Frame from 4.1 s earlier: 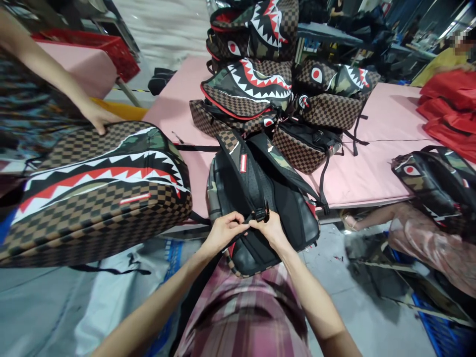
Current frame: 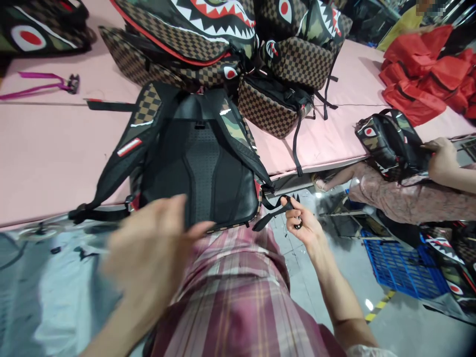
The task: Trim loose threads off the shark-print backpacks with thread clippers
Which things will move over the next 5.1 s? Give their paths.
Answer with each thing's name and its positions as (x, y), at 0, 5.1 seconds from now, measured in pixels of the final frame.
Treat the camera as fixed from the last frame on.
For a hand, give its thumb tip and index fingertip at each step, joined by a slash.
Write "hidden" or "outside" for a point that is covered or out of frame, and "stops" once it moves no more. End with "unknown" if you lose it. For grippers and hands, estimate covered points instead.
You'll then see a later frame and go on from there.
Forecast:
shark-print checkered backpack: (197, 159) (200, 200)
black thread clippers: (297, 213) (254, 195)
left hand: (214, 230)/(195, 205) (136, 214)/(120, 196)
right hand: (289, 200)/(287, 200) (261, 193)/(261, 175)

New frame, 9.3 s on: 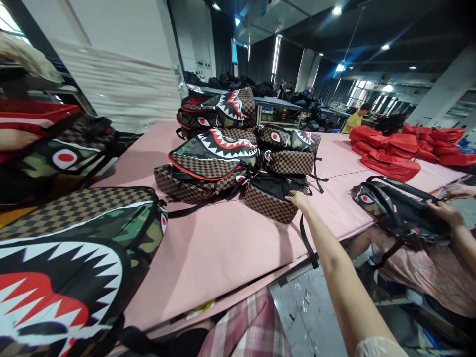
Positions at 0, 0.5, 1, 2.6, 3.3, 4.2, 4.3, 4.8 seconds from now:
shark-print checkered backpack: (275, 196) (267, 246) (263, 293) (221, 314) (216, 322) (221, 316) stops
black thread clippers: hidden hidden hidden hidden (276, 291) (269, 252) stops
right hand: (287, 195)/(291, 193) (296, 295)/(302, 303) (324, 306)/(306, 320) (294, 326)/(287, 311) (273, 289)/(274, 283) (270, 251)/(267, 249) stops

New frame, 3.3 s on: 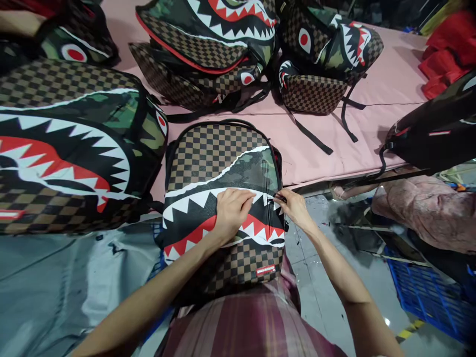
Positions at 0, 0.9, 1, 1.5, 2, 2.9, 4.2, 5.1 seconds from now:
shark-print checkered backpack: (222, 208) (226, 207) (226, 207) (226, 206) (225, 206) (226, 207) (226, 209) (239, 205)
black thread clippers: (278, 199) (276, 168) (275, 168) (275, 168) (275, 170) (274, 169) (300, 161) (300, 161)
left hand: (252, 197)/(256, 195) (262, 176)/(263, 176) (262, 175)/(263, 176) (262, 176)/(263, 176) (260, 177)/(261, 177) (262, 179)/(262, 176) (270, 206)/(263, 182) (257, 232)/(262, 202)
right hand: (276, 198)/(277, 194) (277, 168)/(275, 166) (277, 168)/(274, 166) (276, 169)/(273, 166) (278, 171)/(276, 168) (274, 171)/(272, 167) (271, 256)/(268, 260) unknown

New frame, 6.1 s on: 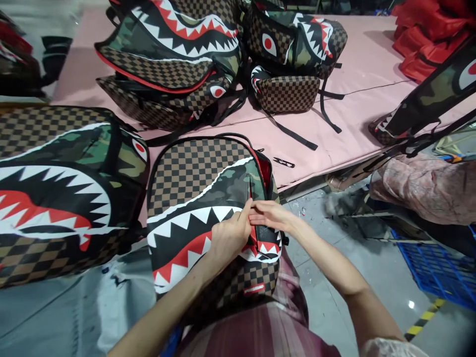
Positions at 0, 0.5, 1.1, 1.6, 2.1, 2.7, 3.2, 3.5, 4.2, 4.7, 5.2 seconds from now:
shark-print checkered backpack: (212, 223) (214, 226) (212, 223) (216, 223) (215, 230) (191, 269) (172, 287) (170, 288) (168, 288) (168, 288) (169, 282)
black thread clippers: (283, 163) (283, 163) (283, 163) (283, 163) (284, 167) (244, 241) (225, 257) (223, 256) (228, 250) (232, 248) (249, 217)
left hand: (246, 217)/(249, 200) (255, 279)/(265, 272) (256, 269)/(266, 263) (269, 201)/(269, 192) (252, 212)/(248, 204) (212, 248)/(221, 237) (201, 260)/(215, 241) (202, 259)/(214, 244) (204, 257)/(217, 243) (205, 255)/(216, 242) (210, 242)/(215, 231)
right hand: (257, 204)/(251, 205) (263, 223)/(261, 228) (268, 201)/(268, 201) (273, 194)/(270, 196) (287, 169)/(285, 172) (248, 247)/(244, 236) (232, 260)/(228, 252) (233, 259)/(225, 252) (235, 254)/(226, 249) (237, 254)/(229, 248) (250, 228)/(249, 216)

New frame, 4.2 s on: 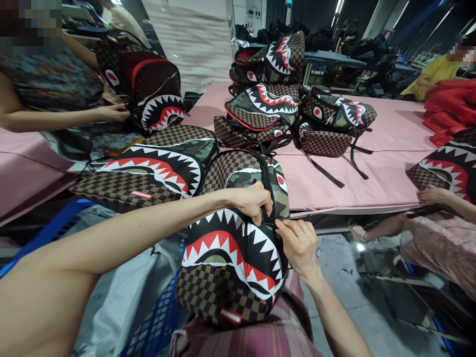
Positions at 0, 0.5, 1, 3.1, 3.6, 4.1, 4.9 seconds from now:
shark-print checkered backpack: (234, 236) (234, 237) (232, 236) hidden hidden hidden (237, 220)
black thread clippers: (275, 225) (278, 224) (287, 214) hidden (293, 177) stops
thin pen: hidden hidden hidden hidden hidden (272, 135) (298, 219)
right hand: (280, 228)/(275, 223) (282, 227)/(277, 222) (288, 219)/(287, 213) (278, 160)/(275, 158) (220, 147)/(217, 145) (271, 141)/(270, 138) (297, 221)/(292, 218)

